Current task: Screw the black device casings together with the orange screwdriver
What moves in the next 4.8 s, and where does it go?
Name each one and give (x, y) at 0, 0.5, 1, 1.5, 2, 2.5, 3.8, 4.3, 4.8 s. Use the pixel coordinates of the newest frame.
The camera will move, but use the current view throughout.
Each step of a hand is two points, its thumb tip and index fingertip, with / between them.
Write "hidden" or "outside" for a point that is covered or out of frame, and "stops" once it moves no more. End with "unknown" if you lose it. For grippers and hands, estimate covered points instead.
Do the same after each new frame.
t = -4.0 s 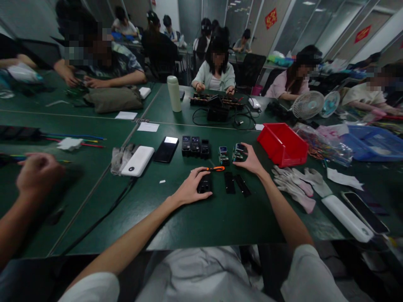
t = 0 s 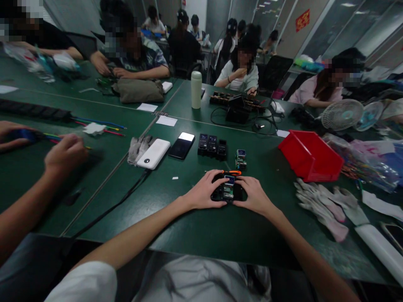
black device casing: (218, 190) (217, 189) (218, 188) (217, 189) (217, 189) (217, 189) (217, 186) (212, 161) (212, 182)
green circuit board with display: (229, 189) (229, 188) (229, 187) (228, 188) (228, 188) (228, 188) (229, 188) (241, 172) (231, 180)
left hand: (225, 204)/(231, 179) (226, 204)/(231, 179) (224, 193)/(227, 176) (190, 150)/(181, 136) (193, 149)/(183, 137) (192, 149)/(182, 136) (221, 199)/(227, 171) (207, 162)/(213, 150) (212, 171)/(219, 172)
right hand: (234, 201)/(234, 183) (230, 201)/(232, 182) (232, 203)/(232, 183) (232, 206)/(233, 185) (231, 206)/(233, 184) (232, 204)/(233, 183) (229, 204)/(233, 174) (233, 184)/(248, 156) (224, 192)/(237, 167)

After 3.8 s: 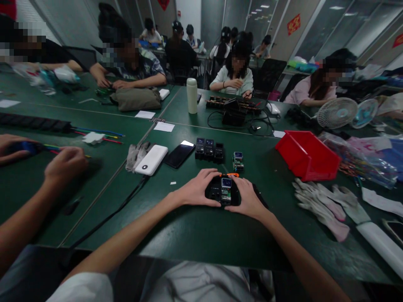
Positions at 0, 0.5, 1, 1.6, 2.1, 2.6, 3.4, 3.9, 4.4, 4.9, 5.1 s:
black device casing: (215, 190) (208, 165) (209, 185) (208, 186) (209, 186) (211, 189) (211, 188) (213, 189) stops
green circuit board with display: (226, 190) (236, 174) (227, 183) (224, 186) (225, 186) (223, 187) (222, 187) stops
left hand: (218, 203)/(223, 174) (202, 166)/(208, 154) (209, 175)/(215, 176) (208, 175)/(213, 177) (208, 173)/(218, 176) (211, 176)/(219, 176) (216, 182)/(220, 178) (216, 181)/(222, 180) (221, 193)/(222, 181) (222, 194)/(222, 178) (221, 194)/(221, 178)
right hand: (226, 207)/(229, 177) (229, 187)/(243, 158) (220, 196)/(232, 170) (218, 203)/(228, 169) (219, 202)/(231, 170) (217, 203)/(228, 171) (220, 200)/(225, 173) (220, 201)/(225, 175) (217, 202)/(222, 177) (218, 199)/(223, 176) (217, 199)/(222, 175)

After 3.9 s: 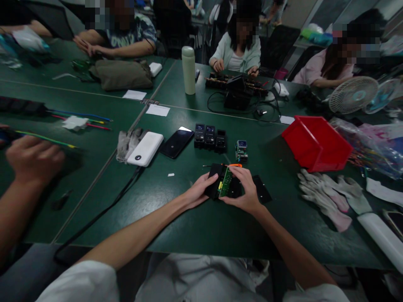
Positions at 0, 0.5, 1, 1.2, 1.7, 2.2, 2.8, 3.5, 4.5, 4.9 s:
black device casing: (215, 181) (216, 181) (217, 180) (216, 180) (219, 184) (218, 185) (222, 189) (222, 186) stops
left hand: (219, 175)/(225, 173) (225, 189)/(225, 175) (225, 189)/(225, 171) (224, 189)/(224, 171) (224, 187)/(225, 172) (224, 185)/(225, 172) (227, 192)/(228, 175) (227, 196)/(227, 173) (225, 190)/(224, 170) (226, 189)/(225, 171)
right hand: (222, 196)/(229, 169) (219, 197)/(225, 171) (220, 194)/(227, 170) (219, 194)/(226, 170) (222, 192)/(227, 171) (226, 188)/(225, 171) (228, 184)/(225, 172) (227, 182)/(226, 170) (228, 181)/(228, 169) (230, 179)/(231, 168)

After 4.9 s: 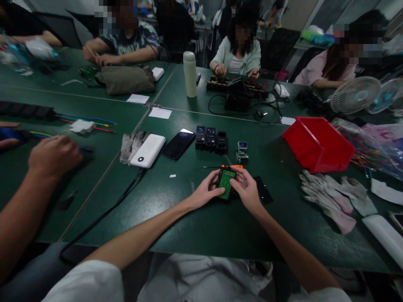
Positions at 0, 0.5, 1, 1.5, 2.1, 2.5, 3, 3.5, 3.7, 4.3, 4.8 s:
black device casing: (224, 185) (216, 176) (226, 177) (226, 177) (226, 179) (220, 172) (219, 172) (218, 172) (218, 172) (217, 176) (221, 177)
green circuit board with display: (225, 184) (216, 175) (226, 177) (226, 177) (226, 179) (219, 172) (218, 172) (218, 172) (218, 172) (217, 176) (220, 177)
flat black cover plate: hidden hidden (238, 192) (238, 192) (238, 192) (238, 192) (236, 192) (231, 195) (229, 198) (226, 173) (229, 171)
left hand: (226, 189)/(226, 172) (220, 181)/(214, 167) (219, 177)/(219, 166) (219, 177)/(221, 168) (220, 177)/(223, 170) (211, 169)/(218, 167) (210, 169)/(215, 167) (211, 169)/(214, 168) (210, 168)/(214, 168) (211, 168)/(216, 167) (214, 170)/(219, 168)
right hand: (231, 180)/(232, 169) (228, 182)/(229, 170) (235, 176)/(235, 168) (234, 176)/(234, 170) (234, 176)/(233, 170) (243, 171)/(243, 162) (231, 200)/(232, 190) (242, 204)/(232, 194) (241, 200)/(233, 191) (230, 177)/(230, 171) (235, 180)/(233, 170)

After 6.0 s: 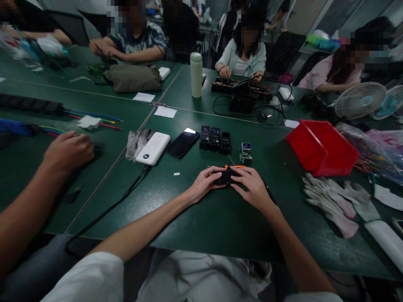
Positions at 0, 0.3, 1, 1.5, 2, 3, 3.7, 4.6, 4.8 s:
black device casing: (226, 178) (227, 178) (221, 183) (218, 184) (216, 183) (209, 162) (211, 164) (214, 166) (214, 166)
flat black cover plate: (227, 176) (228, 176) (220, 182) (217, 183) (216, 182) (210, 159) (212, 162) stops
orange screwdriver: (232, 167) (232, 167) (232, 167) (232, 167) (232, 167) (245, 169) (245, 166) stops
left hand: (221, 173)/(225, 170) (221, 174)/(225, 163) (226, 183)/(226, 166) (226, 181)/(223, 169) (225, 180)/(224, 168) (216, 158)/(216, 149) (218, 161)/(220, 153) (219, 164)/(223, 155) (220, 163)/(223, 155)
right hand: (234, 185)/(230, 179) (238, 186)/(233, 180) (224, 201)/(229, 174) (223, 202)/(225, 175) (228, 187)/(226, 172) (248, 168)/(247, 165) (249, 166)/(248, 165) (251, 164)/(249, 164) (251, 165)/(253, 162)

